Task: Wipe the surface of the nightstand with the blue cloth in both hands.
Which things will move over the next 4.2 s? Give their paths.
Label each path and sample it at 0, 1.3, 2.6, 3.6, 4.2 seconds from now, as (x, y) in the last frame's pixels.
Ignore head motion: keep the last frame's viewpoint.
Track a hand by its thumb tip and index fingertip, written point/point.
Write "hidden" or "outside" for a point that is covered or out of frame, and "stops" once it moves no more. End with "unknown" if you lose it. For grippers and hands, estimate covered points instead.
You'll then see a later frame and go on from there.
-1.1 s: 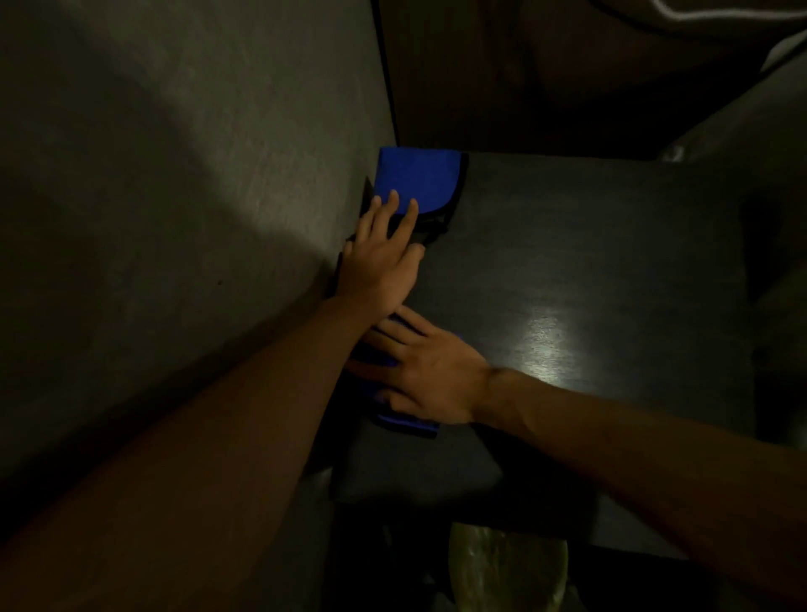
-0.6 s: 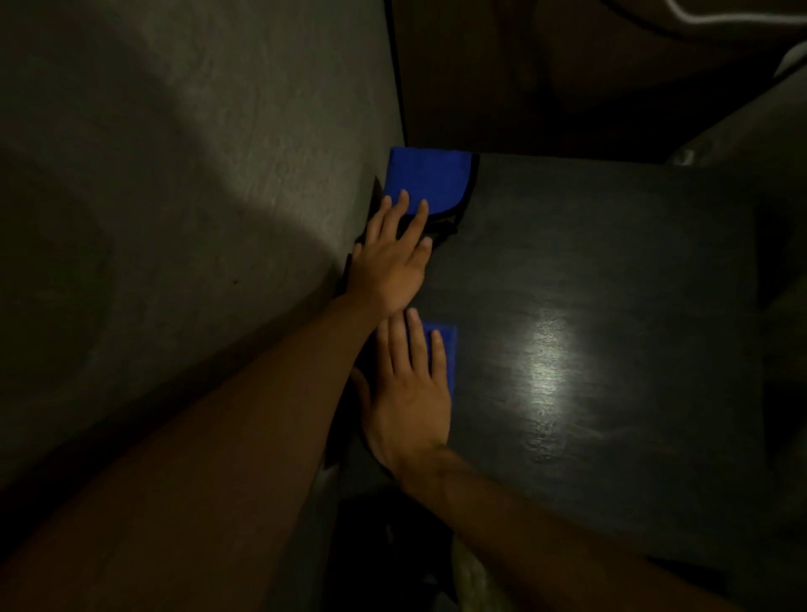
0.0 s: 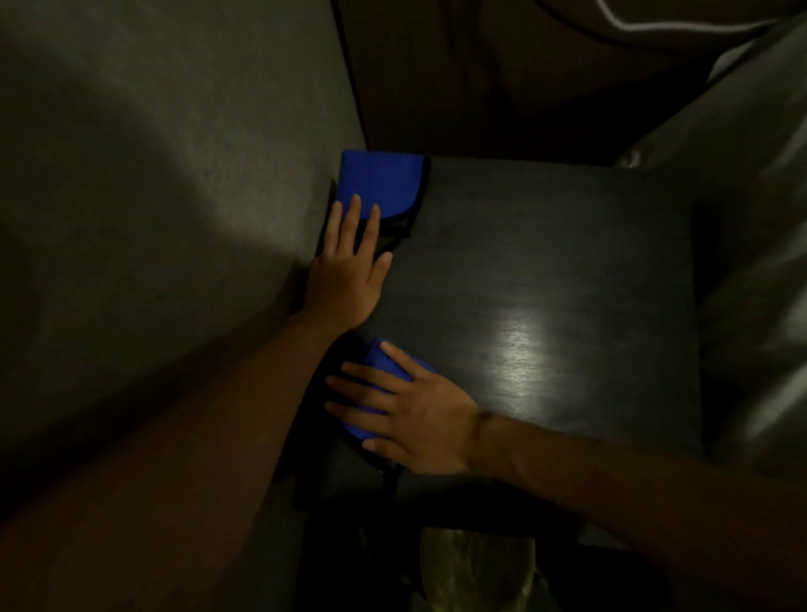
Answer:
folded blue cloth with black trim: (388, 401) (468, 386) (634, 408) (637, 458) (562, 483)
right hand: (368, 434)/(335, 396) (461, 417)/(421, 387) (608, 416)/(595, 363) (606, 462)/(600, 408) (540, 448)/(582, 419)

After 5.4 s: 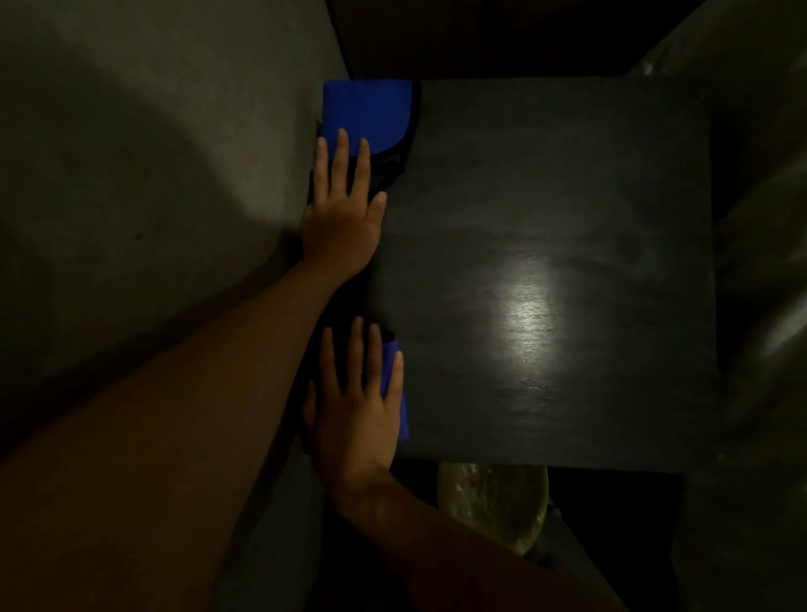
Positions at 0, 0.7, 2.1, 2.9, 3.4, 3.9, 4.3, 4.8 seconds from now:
folded blue cloth with black trim: (362, 389) (425, 423) (640, 109) (555, 111) (603, 108) (625, 122) (481, 119) (475, 121)
left hand: (381, 195)/(359, 144) (379, 194)/(359, 141) (380, 194)/(359, 141) (386, 197)/(363, 141) (394, 177)/(363, 144) (384, 160)/(361, 149) (386, 164)/(363, 152) (381, 108)/(362, 88)
right hand: (316, 382)/(334, 330) (411, 457)/(380, 421) (587, 97)/(620, 50) (526, 145)/(551, 90) (564, 129)/(595, 79) (577, 149)/(603, 103) (476, 162)/(454, 120) (433, 109)/(447, 55)

